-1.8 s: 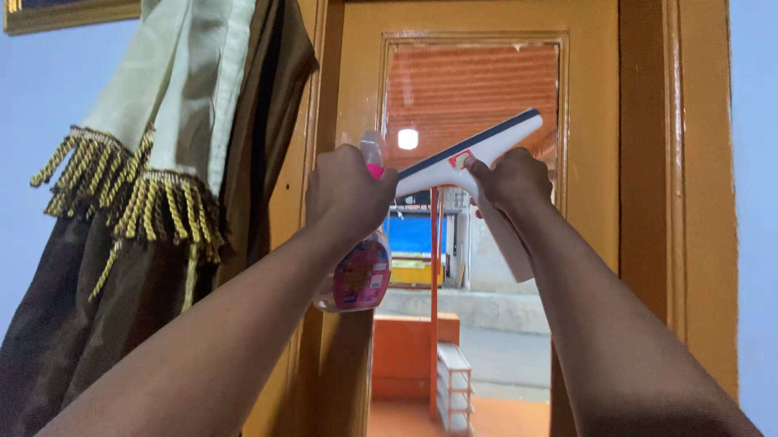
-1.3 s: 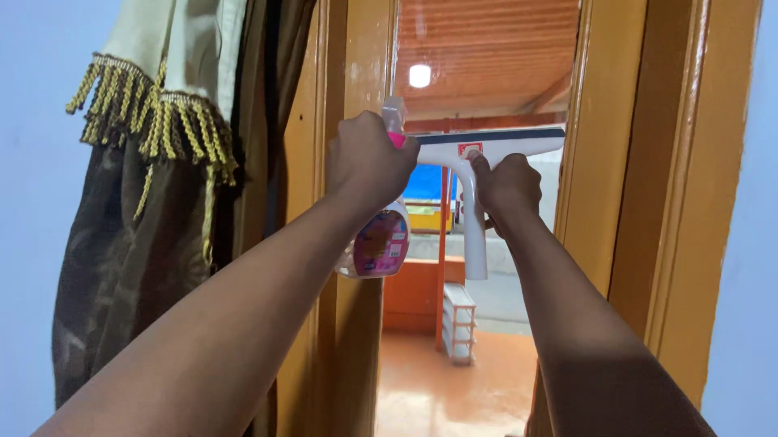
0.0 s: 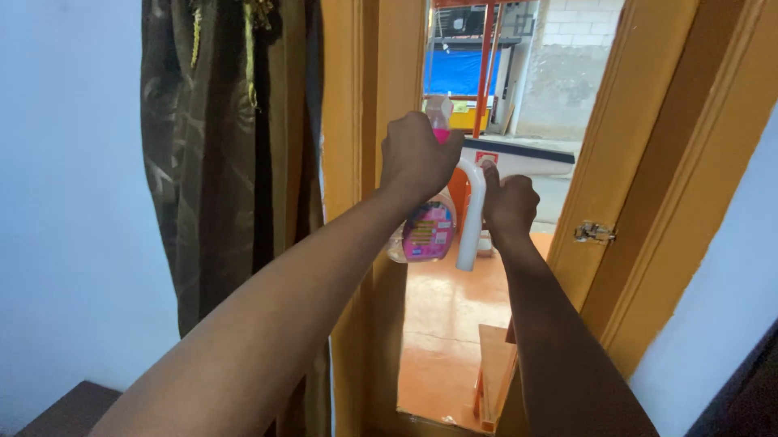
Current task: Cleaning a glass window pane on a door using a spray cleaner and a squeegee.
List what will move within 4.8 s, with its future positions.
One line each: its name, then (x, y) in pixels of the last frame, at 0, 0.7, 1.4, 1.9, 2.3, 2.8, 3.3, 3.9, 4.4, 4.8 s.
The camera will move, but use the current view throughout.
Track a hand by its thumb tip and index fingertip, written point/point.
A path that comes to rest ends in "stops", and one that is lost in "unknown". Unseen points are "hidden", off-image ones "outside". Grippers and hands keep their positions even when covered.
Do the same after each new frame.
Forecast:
clear spray bottle with pink label: (429, 204) (412, 133) (399, 14) outside outside outside (489, 44) (456, 114) (443, 115) (424, 81)
white squeegee with black blade: (484, 165) (473, 75) outside outside outside outside outside (507, 68) (501, 102) (485, 45)
left hand: (457, 133)/(432, 140) (443, 62)/(427, 70) outside outside outside outside outside (491, 44)/(465, 51) (475, 41)/(449, 52) (463, 4)/(434, 17)
right hand: (485, 161)/(488, 200) (474, 62)/(495, 96) outside outside outside outside outside (516, 57)/(524, 85) (507, 91)/(524, 117) (484, 28)/(510, 42)

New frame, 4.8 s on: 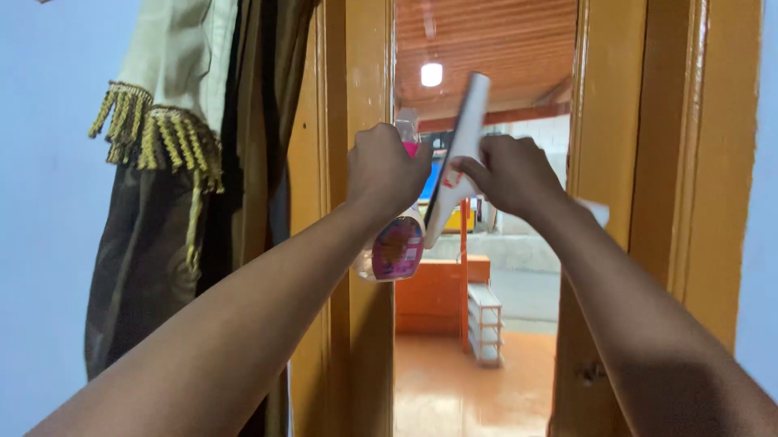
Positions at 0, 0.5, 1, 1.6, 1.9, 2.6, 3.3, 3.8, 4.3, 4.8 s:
clear spray bottle with pink label: (396, 221) (373, 177) (387, 186) (421, 232) (414, 223) (398, 160) (392, 221) (404, 276) (405, 306) (380, 312)
white squeegee with black blade: (457, 180) (413, 140) (444, 125) (460, 208) (461, 192) (477, 58) (469, 130) (485, 245) (484, 318) (487, 284)
left hand: (428, 147)/(400, 158) (397, 111)/(376, 115) (414, 117)/(402, 131) (443, 164)/(421, 177) (438, 155)/(418, 165) (417, 97)/(403, 108) (409, 156)/(397, 170) (419, 207)/(400, 214) (425, 240)/(411, 254) (406, 241)/(387, 258)
right hand: (453, 164)/(483, 175) (410, 130)/(431, 125) (438, 112)/(465, 114) (468, 196)/(482, 230) (472, 174)/(474, 203) (493, 38)/(481, 59) (483, 113)/(476, 143) (502, 230)/(492, 260) (498, 302)/(494, 337) (505, 269)/(496, 302)

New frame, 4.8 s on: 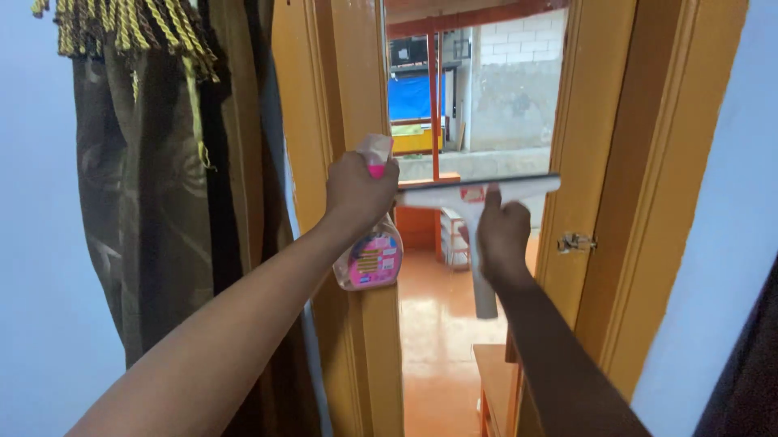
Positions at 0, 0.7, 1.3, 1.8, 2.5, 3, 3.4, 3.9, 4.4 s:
clear spray bottle with pink label: (371, 234) (376, 152) (375, 146) (379, 140) (390, 197) (397, 246) (387, 310) (389, 366) (400, 432)
white squeegee with black blade: (474, 200) (454, 63) (463, 104) (470, 18) (476, 129) (463, 244) (461, 286) (452, 255) (444, 360)
left hand: (394, 161)/(375, 180) (402, 67)/(384, 83) (402, 60)/(389, 86) (402, 53)/(390, 75) (411, 122)/(402, 133) (417, 171)/(408, 189) (407, 232)/(399, 256) (405, 291)/(398, 296) (414, 350)/(407, 325)
right hand: (493, 184)/(482, 217) (465, 54)/(454, 73) (476, 91)/(465, 119) outside/(468, 27) (485, 116)/(475, 141) (468, 231)/(466, 250) (463, 277)/(465, 291) (461, 248)/(465, 263) (450, 353)/(450, 352)

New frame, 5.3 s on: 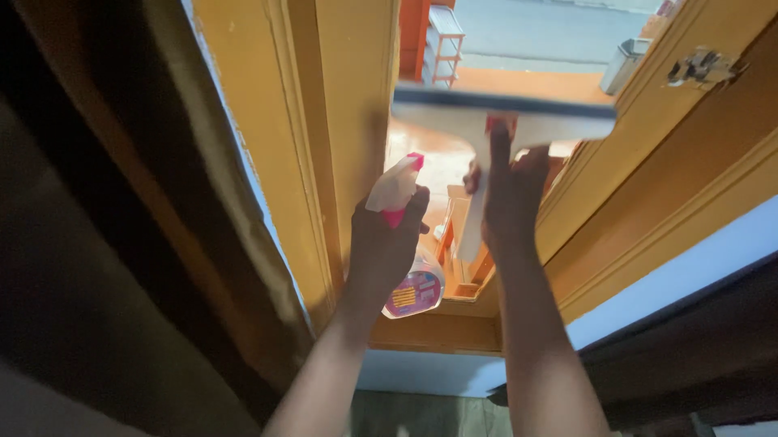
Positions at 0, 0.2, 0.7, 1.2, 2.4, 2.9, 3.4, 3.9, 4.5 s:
clear spray bottle with pink label: (408, 257) (409, 254) (408, 249) (405, 253) (393, 275) (393, 271) (394, 278) (394, 288) (387, 287)
white squeegee with black blade: (498, 129) (471, 195) (482, 177) (478, 209) (445, 237) (440, 257) (449, 224) (436, 280) (427, 275)
left hand: (426, 192)/(415, 175) (427, 193)/(418, 184) (422, 190)/(415, 172) (416, 196)/(407, 186) (401, 231)/(391, 213) (404, 228)/(393, 214) (404, 238)/(401, 239) (404, 247)/(399, 242) (394, 247)/(391, 249)
right hand: (497, 127)/(514, 119) (469, 192)/(486, 185) (482, 170)/(496, 169) (490, 197)/(493, 192) (449, 227)/(463, 223) (440, 246)/(438, 254) (452, 214)/(469, 213) (435, 269)/(438, 280) (423, 276)/(436, 263)

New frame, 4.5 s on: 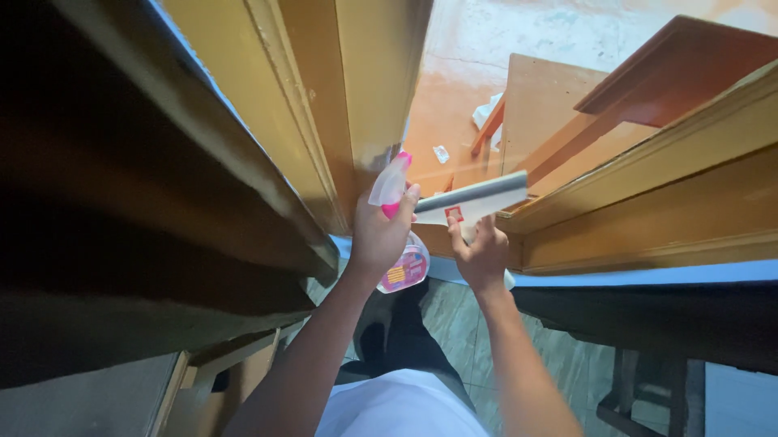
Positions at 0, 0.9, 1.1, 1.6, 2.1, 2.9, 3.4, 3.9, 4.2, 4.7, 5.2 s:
clear spray bottle with pink label: (399, 237) (412, 237) (419, 241) (431, 252) (429, 265) (435, 266) (439, 266) (435, 277) (452, 270) (496, 206) hidden
white squeegee with black blade: (456, 218) (453, 192) (482, 201) (538, 213) (489, 193) (478, 214) (471, 218) (477, 230) (516, 229) (725, 116) hidden
left hand: (416, 188)/(413, 187) (430, 191)/(428, 190) (437, 195)/(432, 176) (455, 209)/(448, 205) (450, 223)/(445, 212) (460, 238)/(453, 229) (463, 236)/(450, 227) (466, 251)/(453, 246) (486, 243)/(472, 236) (574, 141)/(557, 124) unknown
right hand: (451, 220)/(471, 205) (446, 195)/(469, 201) (476, 201)/(495, 208) (526, 218)/(541, 218) (492, 197)/(495, 192) (481, 215)/(474, 215) (473, 214)/(460, 218) (480, 224)/(466, 227) (491, 233)/(509, 238) (652, 143)/(753, 108) unknown

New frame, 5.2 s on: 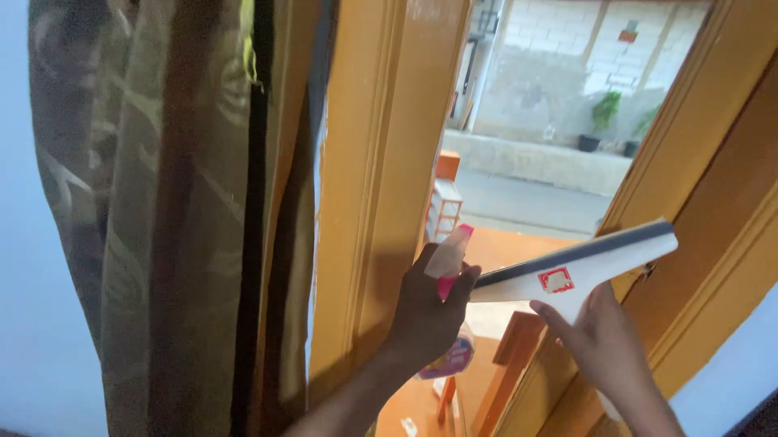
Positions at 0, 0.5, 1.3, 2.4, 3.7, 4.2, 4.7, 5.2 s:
clear spray bottle with pink label: (446, 316) (463, 239) (509, 70) outside outside outside outside outside
white squeegee with black blade: (558, 285) (585, 218) (701, 66) outside outside outside outside outside
left hand: (475, 270)/(463, 254) (511, 176)/(494, 147) outside outside outside outside outside outside
right hand: (532, 303)/(570, 290) (561, 246)/(616, 201) (698, 111)/(772, 42) outside outside outside outside outside

